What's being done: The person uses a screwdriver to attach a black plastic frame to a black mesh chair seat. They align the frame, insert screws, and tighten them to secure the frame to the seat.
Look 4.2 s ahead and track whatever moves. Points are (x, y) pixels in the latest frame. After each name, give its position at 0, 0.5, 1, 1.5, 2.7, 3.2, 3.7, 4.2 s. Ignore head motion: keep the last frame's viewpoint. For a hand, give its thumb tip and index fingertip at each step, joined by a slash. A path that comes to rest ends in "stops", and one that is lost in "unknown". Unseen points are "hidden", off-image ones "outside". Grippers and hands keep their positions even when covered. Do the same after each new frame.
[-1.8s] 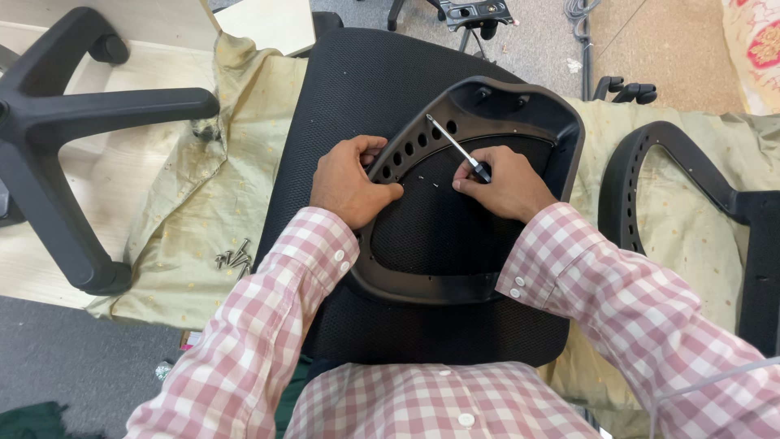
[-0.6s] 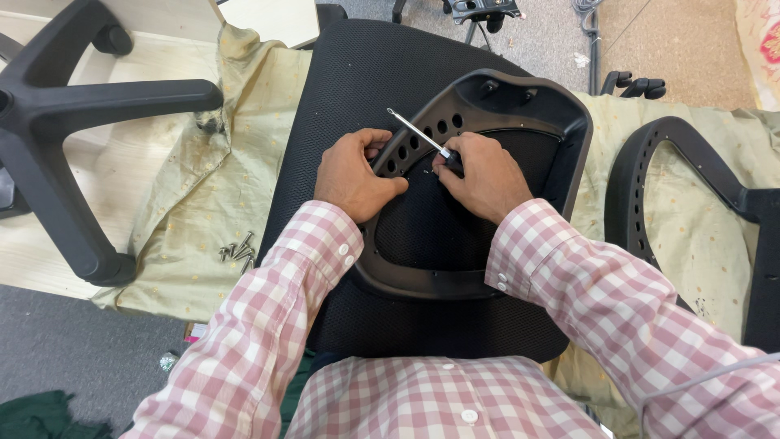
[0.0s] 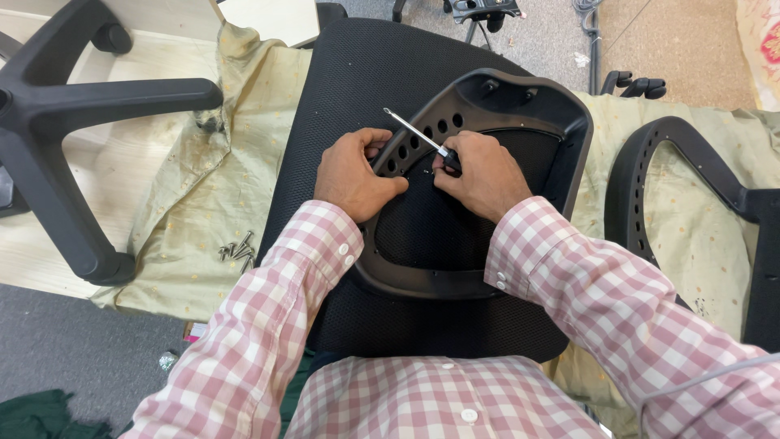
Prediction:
black-handled screwdriver: (442, 151) (441, 153) (479, 141) (589, 149) (527, 271) (602, 213) (621, 194) (609, 174)
black plastic armrest frame: (452, 130) (453, 128) (451, 130) (452, 127) (433, 125) (425, 117) (424, 133) (425, 133)
small silver screw: (522, 123) (522, 123) (522, 123) (522, 123) (514, 158) (507, 156) (500, 180) (501, 182)
left hand: (404, 186)/(388, 142) (404, 186)/(387, 141) (404, 185)/(388, 139) (403, 184)/(385, 138) (312, 155)/(335, 106) (496, 252)/(463, 207) (429, 284)/(437, 249) (505, 271)/(487, 242)
right hand: (437, 175)/(443, 169) (437, 175)/(441, 173) (465, 158)/(471, 152) (594, 172)/(604, 142) (498, 266)/(499, 262) (587, 241)/(607, 203) (632, 208)/(685, 183) (617, 174)/(679, 166)

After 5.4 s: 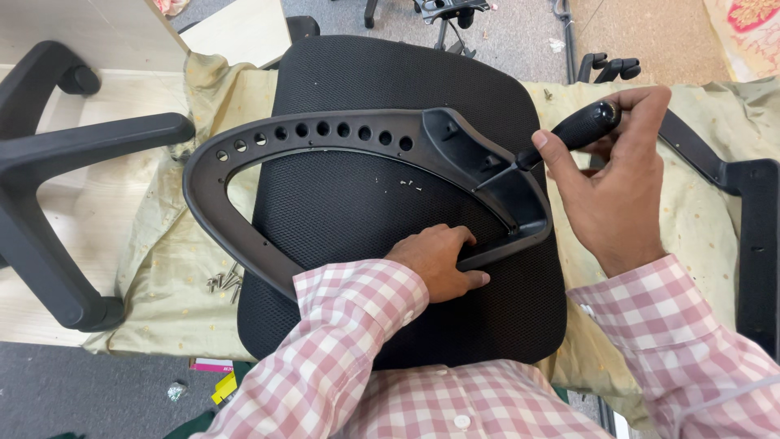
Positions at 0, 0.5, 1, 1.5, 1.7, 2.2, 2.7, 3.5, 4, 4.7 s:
black-handled screwdriver: (551, 144) (545, 144) (537, 137) (541, 143) (539, 147) (524, 144) (521, 149) (528, 157) (527, 150) (521, 149)
right hand: (538, 130)/(606, 112) (549, 134)/(603, 108) (566, 119)/(585, 96) (576, 135)/(590, 116) (582, 126)/(590, 113) (548, 139)/(571, 115) (536, 117)/(560, 105) (542, 123)/(569, 122) (549, 129)/(576, 107) (536, 124)/(553, 100)

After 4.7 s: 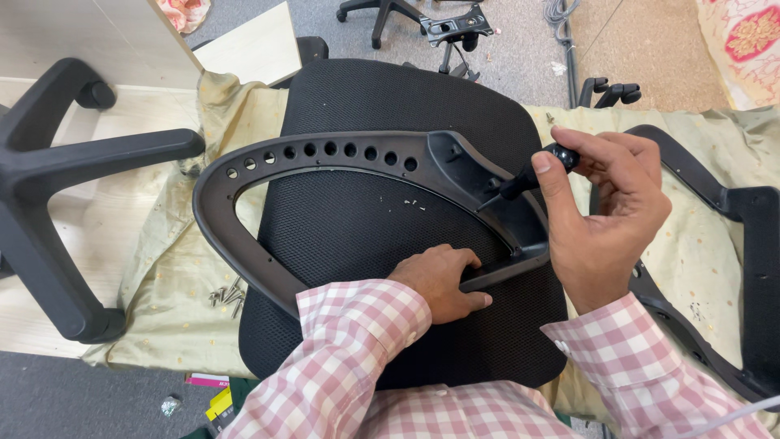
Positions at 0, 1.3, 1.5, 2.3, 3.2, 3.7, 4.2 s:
black-handled screwdriver: (526, 179) (539, 172) (539, 171) (539, 170) (530, 173) (543, 176) (526, 172)
left hand: (487, 302)/(473, 269) (490, 296)/(472, 248) (495, 275)/(467, 221) (482, 216)/(464, 215) (476, 209)/(463, 213) (468, 203)/(462, 211) (451, 200)/(459, 212)
right hand: (541, 155)/(558, 134) (569, 158)/(595, 144) (572, 155)/(595, 138) (570, 151)/(597, 133) (552, 161)/(567, 128) (557, 168)/(593, 126) (539, 162)/(570, 133)

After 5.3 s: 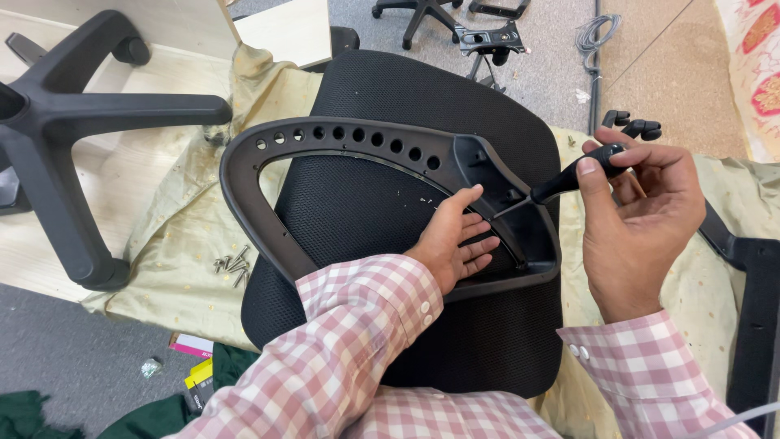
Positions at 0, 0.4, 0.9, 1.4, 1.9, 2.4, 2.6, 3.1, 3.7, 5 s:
black-handled screwdriver: (559, 183) (565, 184) (568, 181) (568, 184) (584, 187) (576, 189) (580, 190) (600, 179) (536, 224) (509, 223)
left hand: (476, 190)/(478, 219) (467, 184)/(479, 219) (474, 201)/(485, 217) (476, 201)/(492, 217) (472, 196)/(488, 220) (472, 197)/(487, 222) (473, 199)/(488, 221) (475, 204)/(492, 223) (476, 205)/(492, 221) (526, 273)/(503, 257)
right hand: (586, 163)/(620, 159) (592, 165)/(629, 163) (595, 161)/(632, 160) (590, 167)/(640, 148) (622, 168)/(677, 144) (617, 168)/(672, 148) (623, 165)/(678, 145) (655, 154)/(705, 143) (509, 227)/(519, 219) (493, 227)/(501, 224)

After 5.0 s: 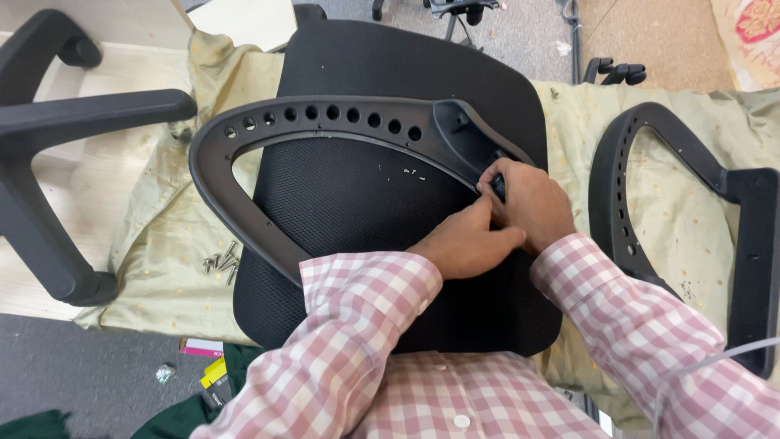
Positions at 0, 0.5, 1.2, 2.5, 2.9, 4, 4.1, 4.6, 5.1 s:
black-handled screwdriver: (500, 184) (501, 188) (501, 183) (492, 213) (501, 217) (501, 226) stops
small silver screw: (479, 187) (485, 188) (485, 186) (459, 205) (463, 212) (400, 171) (405, 171) hidden hidden
left hand: (521, 233)/(498, 220) (484, 282)/(466, 250) (474, 228)/(455, 241) (457, 202)/(461, 204) (457, 209)/(456, 204) (400, 175)/(400, 169) (405, 177)/(402, 169) (416, 186)/(408, 184) (408, 173)/(405, 179)
right hand: (484, 191)/(492, 186) (488, 186)/(500, 186) (485, 183)/(496, 180) (458, 208)/(460, 200) (467, 215)/(467, 210) (471, 219)/(477, 212) stops

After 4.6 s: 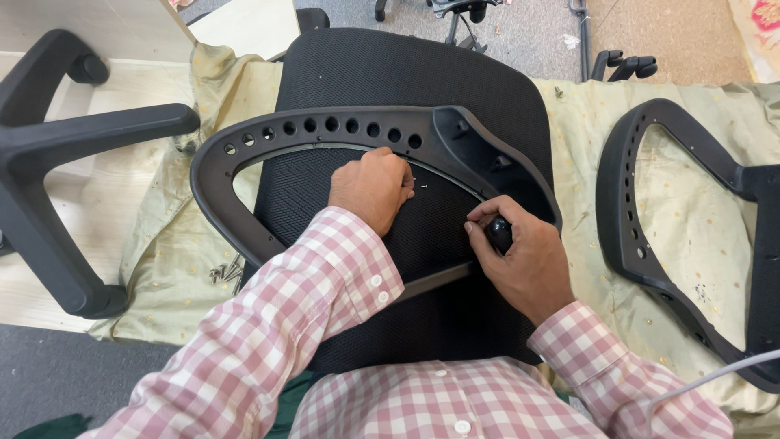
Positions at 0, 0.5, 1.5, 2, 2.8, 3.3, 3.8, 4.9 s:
black-handled screwdriver: (498, 232) (499, 231) (499, 229) (498, 230) (498, 232) (498, 232) (495, 229) (581, 297)
left hand: (411, 194)/(403, 192) (403, 181)/(400, 187) (394, 181)/(390, 186) (396, 182)/(394, 187) (395, 182)/(390, 184) (396, 191)/(389, 188) (398, 187)/(394, 182) (263, 221)/(186, 196)
right hand: (468, 226)/(475, 219) (468, 226)/(475, 219) (469, 224)/(474, 219) (470, 224)/(474, 219) (468, 226)/(475, 221) (468, 227)/(474, 221) (465, 226)/(471, 221) (562, 223)/(566, 221)

